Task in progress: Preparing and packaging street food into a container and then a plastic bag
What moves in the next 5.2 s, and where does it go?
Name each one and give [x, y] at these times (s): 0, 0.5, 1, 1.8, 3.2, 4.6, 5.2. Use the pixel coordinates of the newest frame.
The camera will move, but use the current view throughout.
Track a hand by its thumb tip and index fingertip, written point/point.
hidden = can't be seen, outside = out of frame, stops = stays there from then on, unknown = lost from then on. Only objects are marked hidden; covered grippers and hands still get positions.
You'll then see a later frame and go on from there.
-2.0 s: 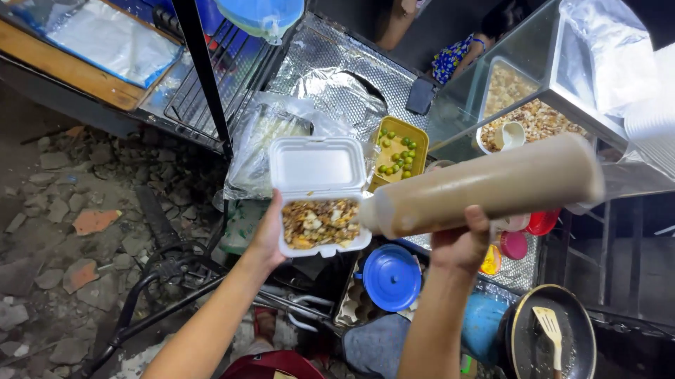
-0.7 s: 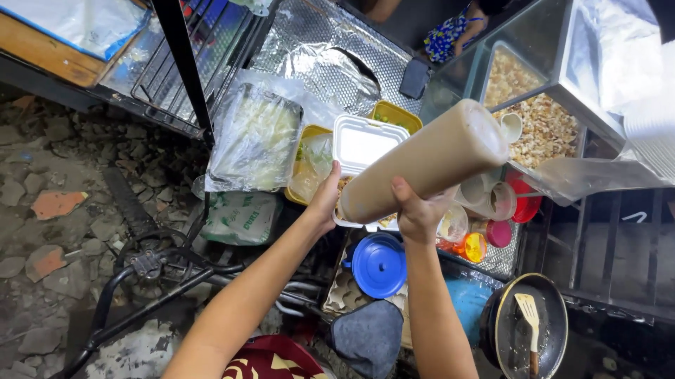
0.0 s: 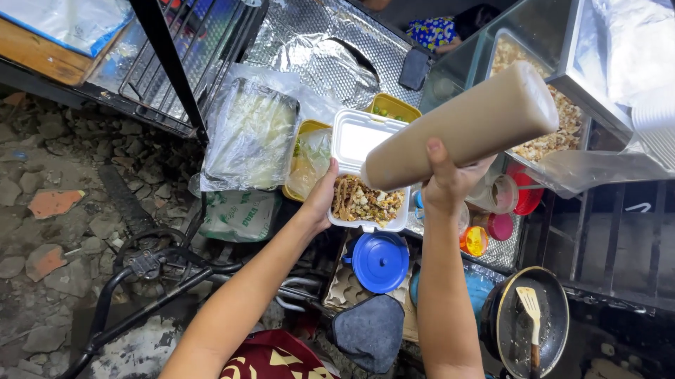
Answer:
white foam clamshell food container: [364, 174] [369, 169] [368, 169] [371, 168] [301, 155] [330, 122] [326, 125]
large squeeze bottle of beige sauce: [459, 128] [472, 140] [484, 165] [514, 161] [380, 187] [397, 182] [397, 182]
small white plastic spoon: hidden hidden hidden hidden [438, 167] [424, 166] [421, 167]
left hand: [335, 154]/[356, 171] [327, 152]/[352, 169] [329, 149]/[355, 167] [327, 146]/[357, 168] [249, 147]/[289, 141] [297, 117]/[317, 107] [291, 118]/[314, 119]
right hand: [428, 143]/[485, 122] [444, 151]/[499, 130] [453, 165]/[510, 144] [480, 165]/[540, 144] [400, 177]/[382, 172] [422, 167]/[434, 176] [430, 169]/[422, 171]

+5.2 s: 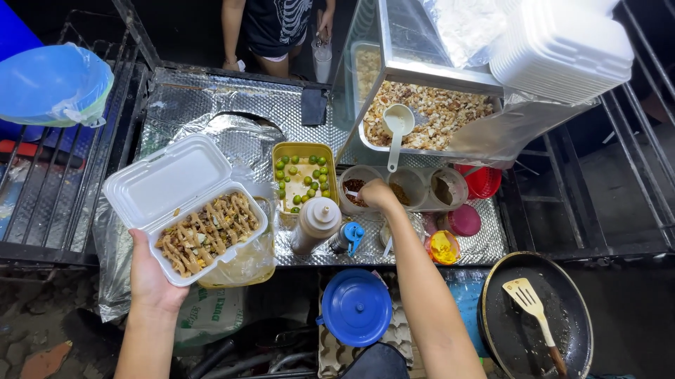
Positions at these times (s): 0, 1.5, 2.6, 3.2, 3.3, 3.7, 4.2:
white foam clamshell food container: [187, 208] [237, 149] [230, 144] [236, 147] [236, 149] [238, 152] [252, 153]
small white plastic spoon: [353, 195] [284, 160] [375, 183] [392, 190] [395, 191] [404, 195] [391, 188]
left hand: [128, 221]/[176, 207] [187, 173]/[238, 158] [181, 167]/[233, 154] [191, 166]/[231, 156] [190, 168]/[230, 157] [196, 170]/[232, 159] [207, 172]/[250, 162]
right hand: [358, 195]/[355, 199] [303, 167]/[297, 167] [395, 202]/[387, 201] [399, 191]/[406, 195] [401, 193]/[401, 195] [415, 200]/[414, 204] [405, 202]/[402, 199]

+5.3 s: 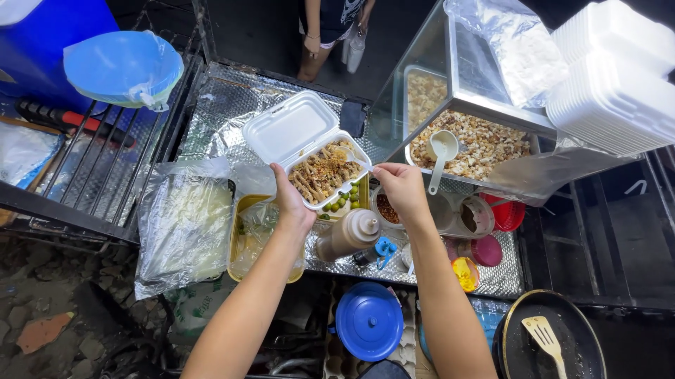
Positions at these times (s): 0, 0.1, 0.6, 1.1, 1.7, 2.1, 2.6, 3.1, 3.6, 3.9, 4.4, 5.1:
white foam clamshell food container: [308, 149] [307, 149] [300, 147] [303, 150] [310, 153] [311, 154] [316, 149] [316, 149] [315, 149] [277, 141] [222, 156] [227, 165]
small white plastic spoon: [355, 158] [363, 157] [401, 203] [386, 212] [400, 211] [401, 202] [372, 164] [376, 159] [389, 166] [407, 217] hidden hidden
left hand: [263, 165]/[298, 162] [263, 165]/[298, 161] [258, 160]/[294, 156] [262, 162]/[296, 159] [271, 165]/[303, 162] [275, 164]/[305, 163] [278, 163]/[308, 159] [276, 163]/[306, 159] [275, 161]/[306, 158] [229, 158]/[272, 149] [174, 176]/[220, 161] [183, 180]/[222, 169]
right hand: [378, 170]/[373, 166] [377, 171]/[372, 166] [414, 211]/[410, 211] [396, 213]/[392, 215] [411, 221]/[408, 219] [413, 217]/[409, 215] [383, 177]/[378, 173] [390, 170]/[386, 166] [406, 184]/[401, 179] [414, 228]/[411, 227] [354, 178]/[353, 175] [336, 171]/[345, 165]

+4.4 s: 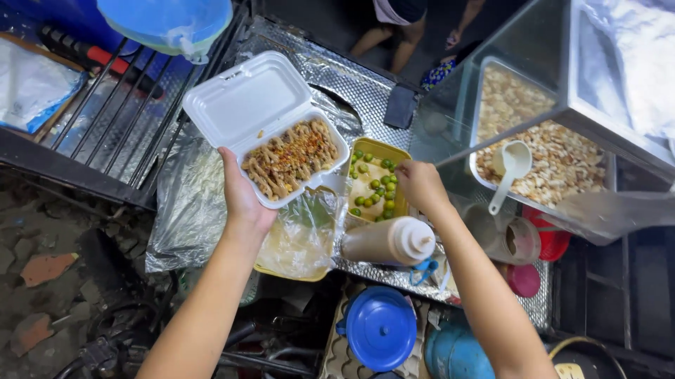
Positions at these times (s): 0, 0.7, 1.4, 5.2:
white foam clamshell food container: [267, 128] [288, 141] [304, 163] outside
small green calamansi: hidden [381, 156] [370, 239] hidden
left hand: [211, 144]/[262, 134] [219, 149]/[261, 143] [204, 192]/[279, 188] unknown
right hand: [399, 176]/[397, 172] [380, 165]/[390, 160] [410, 116]/[377, 135] outside

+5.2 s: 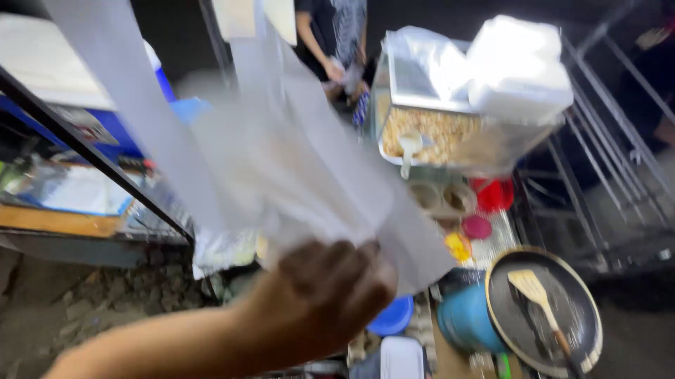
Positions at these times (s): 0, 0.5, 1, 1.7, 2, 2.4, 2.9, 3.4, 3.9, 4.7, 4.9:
white foam clamshell food container: [402, 359] outside [402, 377] [400, 371] [399, 366] [399, 366] [399, 366] [399, 366] [399, 366] outside outside
white plastic carrier bag: [301, 174] [311, 358] outside [405, 344] [374, 325] [381, 323] [350, 312] [371, 340] [367, 341] outside outside
left hand: [382, 284]/[379, 275] [360, 375]/[364, 364] [371, 341]/[371, 342] [397, 346]/[397, 348] [378, 328]/[382, 334] [339, 304]/[345, 305] [324, 323]/[327, 296] [317, 358]/[328, 352] [322, 342]/[320, 336] outside outside
right hand: [396, 378]/[416, 355] outside outside [389, 364]/[410, 351] [382, 345]/[383, 352] [437, 337]/[433, 339] [387, 305]/[383, 301] [421, 306]/[407, 308] [395, 358]/[411, 340] outside/[412, 364] outside

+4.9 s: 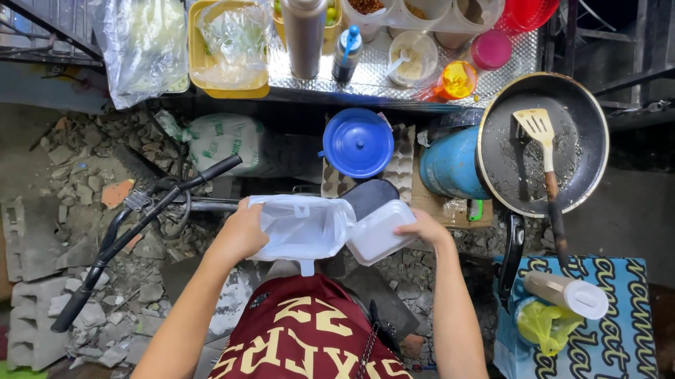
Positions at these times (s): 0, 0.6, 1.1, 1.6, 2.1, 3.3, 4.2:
white foam clamshell food container: [381, 232] [399, 245] [382, 228] [386, 227] [401, 244] hidden hidden
white plastic carrier bag: [299, 227] [345, 246] [363, 223] [371, 222] [387, 234] [326, 192] outside
left hand: [262, 239]/[258, 211] [342, 238]/[341, 216] [347, 232]/[356, 207] [354, 236]/[359, 207] [365, 241]/[359, 215] [342, 238]/[375, 223] outside
right hand: [391, 234]/[394, 218] [397, 248]/[406, 237] [373, 223]/[388, 221] [412, 235]/[407, 237] [433, 245]/[432, 245] [365, 228]/[388, 195] outside

